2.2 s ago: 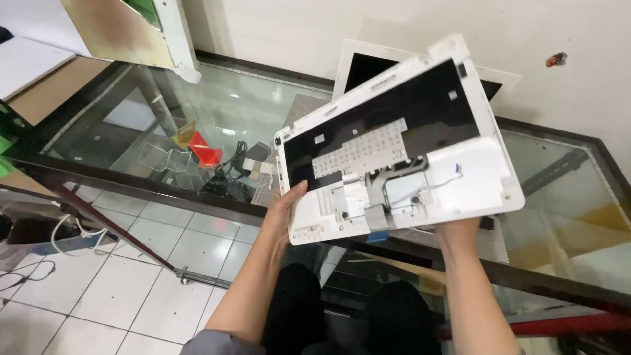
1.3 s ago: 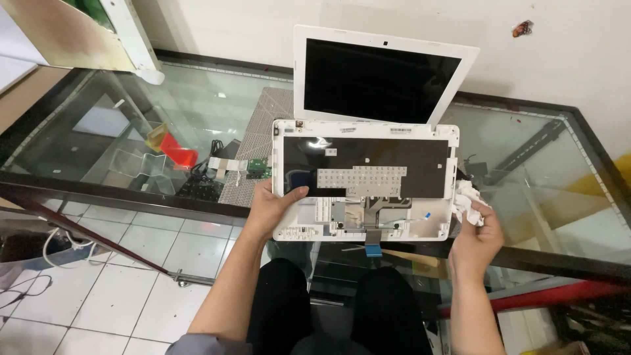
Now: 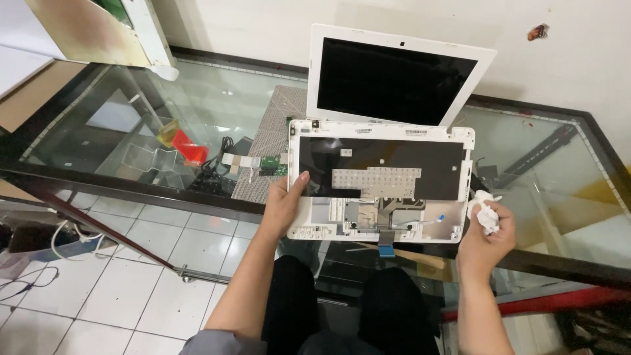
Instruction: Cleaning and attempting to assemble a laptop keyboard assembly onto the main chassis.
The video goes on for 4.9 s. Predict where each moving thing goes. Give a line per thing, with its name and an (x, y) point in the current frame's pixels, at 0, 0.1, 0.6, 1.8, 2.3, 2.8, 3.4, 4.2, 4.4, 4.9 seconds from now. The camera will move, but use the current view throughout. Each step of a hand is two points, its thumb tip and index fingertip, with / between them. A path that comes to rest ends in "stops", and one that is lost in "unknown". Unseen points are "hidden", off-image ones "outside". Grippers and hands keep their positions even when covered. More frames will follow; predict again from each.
white laptop keyboard assembly: (380, 182) (379, 182) (381, 182) (372, 181) (377, 181) (376, 180) (381, 175) (385, 167) stops
crumpled white tissue: (484, 212) (476, 214) (335, 163) (447, 167) (454, 188) (464, 215) stops
left hand: (307, 174)/(305, 191) (309, 176)/(305, 192) (328, 179)/(315, 190) (321, 184)/(308, 196) (325, 180)/(314, 190) (314, 182)/(304, 192) (325, 169)/(311, 169) (413, 224)/(410, 218) (414, 227)/(413, 216) (407, 213)/(410, 207)
right hand: (476, 206)/(486, 205) (468, 206)/(475, 201) (337, 179)/(335, 153) (445, 183)/(440, 168) (454, 200)/(449, 185) (475, 206)/(470, 191) (459, 208)/(458, 196) (463, 205)/(461, 200) stops

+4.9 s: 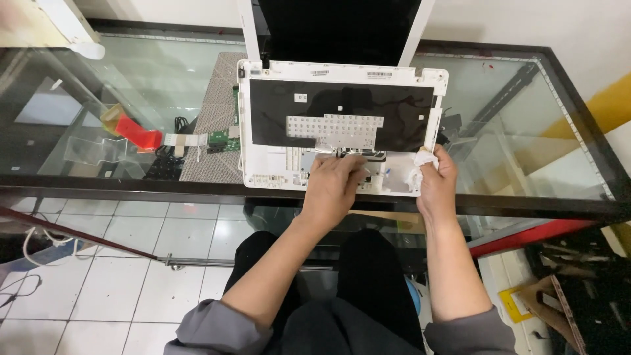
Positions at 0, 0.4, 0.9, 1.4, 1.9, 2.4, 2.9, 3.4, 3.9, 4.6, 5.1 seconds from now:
left hand: (362, 173)/(363, 166) (348, 172)/(350, 158) (339, 176)/(345, 165) (342, 204)/(353, 203) (386, 199)/(388, 198) (389, 191)/(393, 189) (401, 203)/(411, 192) (381, 199)/(385, 191) (357, 182)/(357, 173) (373, 177)/(376, 175) (385, 185)/(391, 184)

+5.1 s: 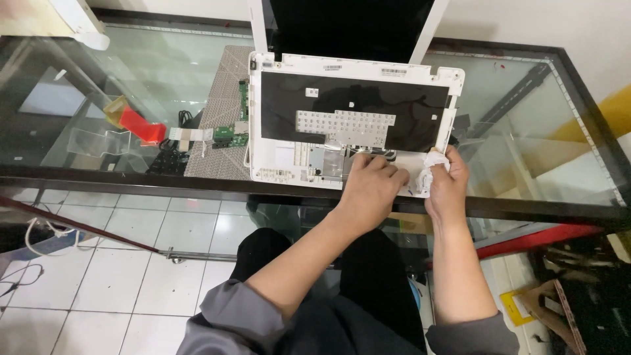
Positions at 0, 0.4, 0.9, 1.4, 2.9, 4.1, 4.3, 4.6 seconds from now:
left hand: (393, 184)/(399, 183) (404, 191)/(410, 184) (343, 212)/(345, 168) (350, 169)/(341, 173) (346, 193)/(338, 196) (231, 127)/(238, 115) (253, 127)/(257, 119) (270, 137)/(257, 124)

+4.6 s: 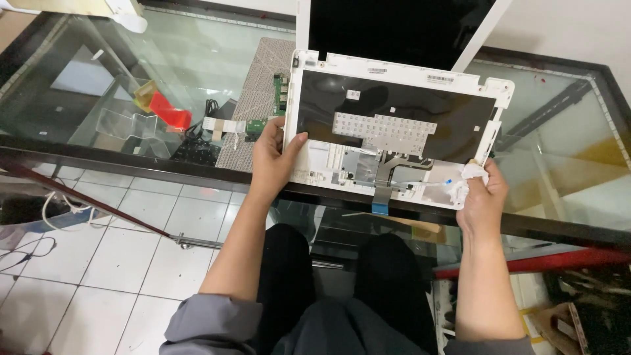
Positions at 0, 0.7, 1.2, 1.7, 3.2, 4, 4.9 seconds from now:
white laptop keyboard assembly: (393, 129) (391, 131) (384, 139) (377, 145) (380, 147) (379, 152) (373, 148)
crumpled white tissue: (468, 179) (468, 178) (464, 179) (477, 184) (352, 180) (322, 183) (480, 197)
left hand: (307, 134)/(293, 121) (307, 136)/(295, 124) (284, 127)/(289, 138) (280, 127)/(278, 147) (282, 126)/(291, 143) (287, 127)/(293, 145) (280, 128)/(277, 149)
right hand: (470, 169)/(470, 162) (470, 168)/(471, 161) (464, 169)/(464, 164) (483, 176)/(493, 163) (362, 192)/(355, 182) (334, 193)/(322, 186) (470, 193)/(480, 187)

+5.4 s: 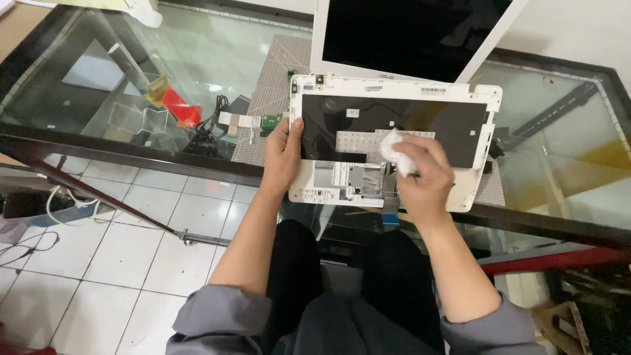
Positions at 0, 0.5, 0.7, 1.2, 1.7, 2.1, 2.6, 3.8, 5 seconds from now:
white laptop keyboard assembly: (392, 143) (385, 145) (386, 149) (384, 151) (390, 153) (383, 156) (390, 154) (399, 153) (397, 157)
crumpled white tissue: (396, 152) (449, 125) (382, 122) (470, 126) (509, 172) (496, 186) (500, 169) stops
left hand: (294, 120)/(301, 139) (290, 120)/(298, 139) (294, 122)/(301, 140) (295, 122)/(301, 141) (299, 123)/(297, 143) (294, 126)/(303, 142) (299, 126)/(307, 143) (328, 135)/(321, 134) (366, 101)/(346, 77)
right hand: (400, 157)/(389, 149) (447, 129)/(445, 116) (403, 123)/(388, 116) (479, 139)/(471, 121) (503, 177)/(503, 169) (501, 178)/(496, 178) (489, 154)/(477, 171) (492, 163)/(480, 178) (490, 168)/(478, 184)

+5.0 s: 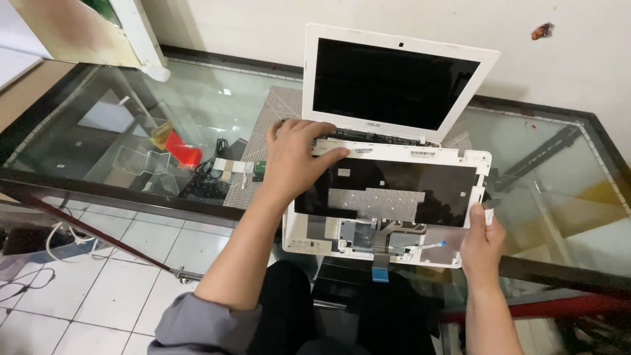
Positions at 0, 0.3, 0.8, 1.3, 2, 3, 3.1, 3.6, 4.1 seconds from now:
crumpled white tissue: (489, 216) (488, 216) (485, 217) (484, 216) (485, 219) (510, 174) (466, 167) (426, 172) (522, 203)
left hand: (346, 153)/(328, 130) (364, 152)/(350, 148) (404, 158)/(371, 141) (469, 201)/(474, 153) (294, 177)/(302, 182) (287, 184)/(296, 201) (287, 184)/(296, 203) (289, 186)/(295, 205) (290, 184)/(297, 200)
right hand: (477, 211)/(467, 227) (478, 211)/(465, 227) (476, 212)/(462, 224) (474, 207)/(455, 223) (477, 213)/(464, 230) (491, 175)/(517, 168) (458, 167)/(465, 159) (431, 175)/(417, 159) (523, 212)/(522, 206)

